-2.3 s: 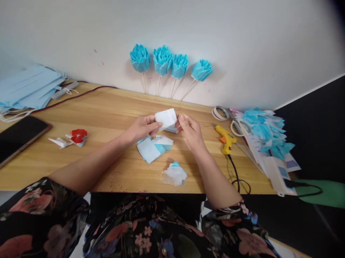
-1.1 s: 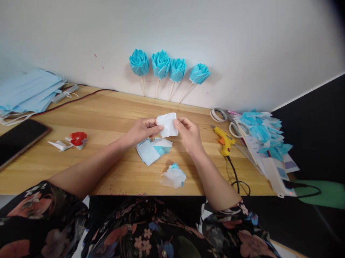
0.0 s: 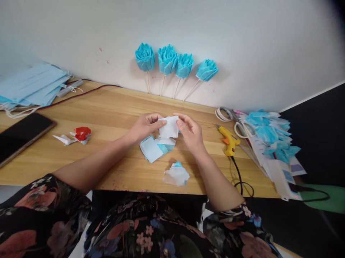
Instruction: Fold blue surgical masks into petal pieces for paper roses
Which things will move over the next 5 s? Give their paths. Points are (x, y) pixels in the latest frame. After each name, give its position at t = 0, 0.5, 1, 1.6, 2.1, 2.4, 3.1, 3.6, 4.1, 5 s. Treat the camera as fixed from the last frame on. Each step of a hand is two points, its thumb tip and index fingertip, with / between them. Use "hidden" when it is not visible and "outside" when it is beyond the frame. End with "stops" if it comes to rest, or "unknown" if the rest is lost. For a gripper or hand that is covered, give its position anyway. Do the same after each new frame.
white and blue mask square: (169, 127) (171, 130) (169, 124) (167, 121) (166, 117) (165, 115) (167, 116) (171, 122) (168, 116) (173, 122)
left hand: (169, 122)/(162, 126) (170, 123)/(163, 129) (166, 118)/(164, 122) (164, 115)/(165, 117) (160, 111)/(160, 115) (159, 110)/(160, 113) (162, 112)/(162, 117) (166, 116)/(164, 123) (161, 110)/(161, 116) (165, 115)/(166, 115)
right hand: (176, 120)/(172, 116) (177, 118)/(176, 127) (172, 123)/(174, 126) (172, 122)/(174, 127) (180, 116)/(176, 118) (175, 120)/(174, 126) (183, 116)/(180, 107) (180, 118)/(179, 121) (189, 112)/(184, 110) (170, 125)/(168, 117)

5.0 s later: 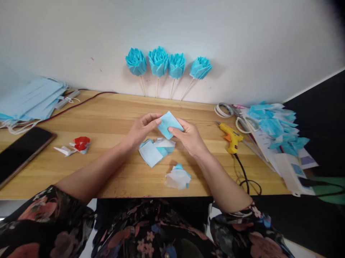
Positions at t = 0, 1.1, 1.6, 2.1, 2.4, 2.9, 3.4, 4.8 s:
white and blue mask square: (169, 125) (167, 133) (165, 128) (165, 126) (164, 126) (163, 127) (164, 132) (173, 126)
left hand: (161, 119)/(162, 118) (168, 131)/(164, 132) (162, 120)/(159, 125) (159, 115)/(158, 123) (162, 122)/(159, 115) (161, 122)/(159, 113) (155, 112)/(165, 121) (165, 129)/(163, 133)
right hand: (167, 129)/(165, 120) (171, 122)/(171, 128) (174, 118)/(173, 125) (171, 122)/(172, 124) (171, 122)/(171, 124) (172, 128)/(167, 121) (170, 127)/(172, 129) (179, 118)/(178, 122)

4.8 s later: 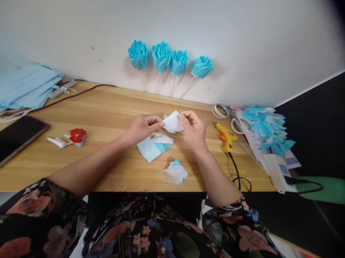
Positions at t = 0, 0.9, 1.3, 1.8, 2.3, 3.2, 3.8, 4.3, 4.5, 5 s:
white and blue mask square: (172, 123) (166, 120) (166, 120) (162, 119) (163, 118) (163, 120) (171, 123) (173, 117) (172, 117) (163, 130)
left hand: (165, 125)/(162, 129) (166, 126)/(159, 130) (168, 129)/(158, 132) (166, 127)/(157, 130) (166, 127)/(158, 129) (166, 128)/(158, 131) (164, 122)/(161, 126) (159, 111)/(158, 125) (168, 120)/(170, 121) (164, 120)/(166, 116)
right hand: (179, 115)/(178, 118) (176, 116)/(171, 119) (176, 117)/(174, 121) (183, 112)/(172, 120) (178, 114)/(173, 123) (177, 115)/(174, 106) (177, 116)/(175, 118) (182, 113)/(180, 115) (181, 115)/(177, 116) (166, 125)/(159, 122)

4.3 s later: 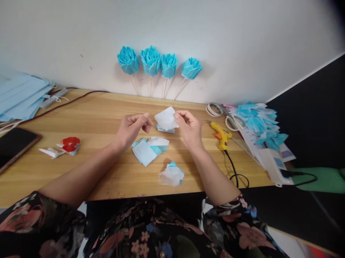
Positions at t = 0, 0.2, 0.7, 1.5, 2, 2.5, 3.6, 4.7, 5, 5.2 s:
white and blue mask square: (167, 119) (165, 119) (158, 133) (158, 127) (160, 125) (166, 119) (174, 109) (169, 126) (185, 115) (186, 114)
left hand: (151, 114)/(152, 128) (161, 123)/(164, 123) (158, 122)/(159, 118) (153, 118)/(156, 110) (157, 122)/(156, 114) (151, 117)/(153, 114) (153, 119)/(154, 107) (153, 128)/(159, 128) (153, 120)/(153, 125) (162, 118)/(155, 123)
right hand: (175, 114)/(173, 116) (174, 116)/(170, 118) (159, 128)/(153, 125) (164, 121)/(161, 116) (165, 121)/(166, 121) (170, 117)/(171, 116) (179, 109)/(183, 111) (171, 122)/(170, 117) (186, 111)/(185, 107) (187, 111)/(185, 107)

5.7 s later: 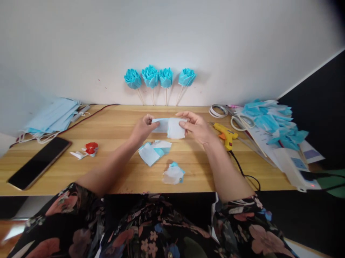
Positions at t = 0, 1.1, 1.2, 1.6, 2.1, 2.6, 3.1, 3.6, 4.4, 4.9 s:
white and blue mask square: (176, 128) (162, 132) (162, 132) (162, 134) (161, 134) (160, 133) (165, 127) (169, 131) stops
neat stack of mask squares: (160, 125) (156, 130) (157, 130) (158, 130) (159, 132) (158, 132) (164, 128) (169, 132) stops
loose pile of light blue mask pieces: (154, 152) (154, 152) (154, 152) (154, 152) (154, 152) (154, 152) (154, 152) (154, 152) (154, 157) (132, 153)
crumpled white and blue mask scraps: (173, 173) (173, 173) (173, 173) (173, 173) (173, 173) (173, 173) (173, 173) (173, 173) (173, 173) (181, 140)
left hand: (160, 123)/(153, 123) (153, 122)/(159, 123) (149, 119)/(159, 123) (160, 129)/(159, 123) (159, 127)/(158, 126) (158, 126)/(158, 125) (161, 130)/(158, 121) (148, 124)/(147, 118) (165, 150)/(168, 150) (140, 145)/(143, 147)
right hand: (178, 122)/(175, 116) (165, 128)/(164, 118) (165, 128)/(165, 118) (165, 129)/(163, 119) (164, 130)/(162, 120) (165, 129)/(163, 117) (172, 122)/(171, 124) (173, 125)/(170, 124) (170, 176)/(161, 163) (176, 136)/(175, 138)

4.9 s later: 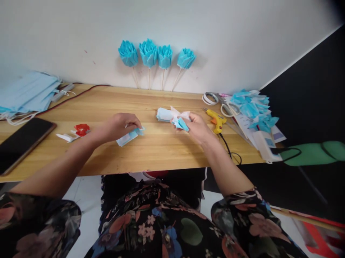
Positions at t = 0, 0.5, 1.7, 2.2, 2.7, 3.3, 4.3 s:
crumpled white and blue mask scraps: (180, 120) (157, 106) (159, 110) (157, 110) (154, 110) (156, 109) (151, 111)
left hand: (138, 127)/(141, 129) (152, 105)/(154, 116) (140, 101)/(145, 101) (144, 105)/(151, 113) (152, 112)/(147, 114) (142, 102)/(138, 107) (147, 112)/(145, 115)
right hand: (177, 117)/(174, 119) (155, 99)/(150, 103) (159, 102)/(156, 105) (156, 104)/(154, 107) (157, 103)/(152, 107) (156, 106)/(155, 107) (150, 110)/(154, 109)

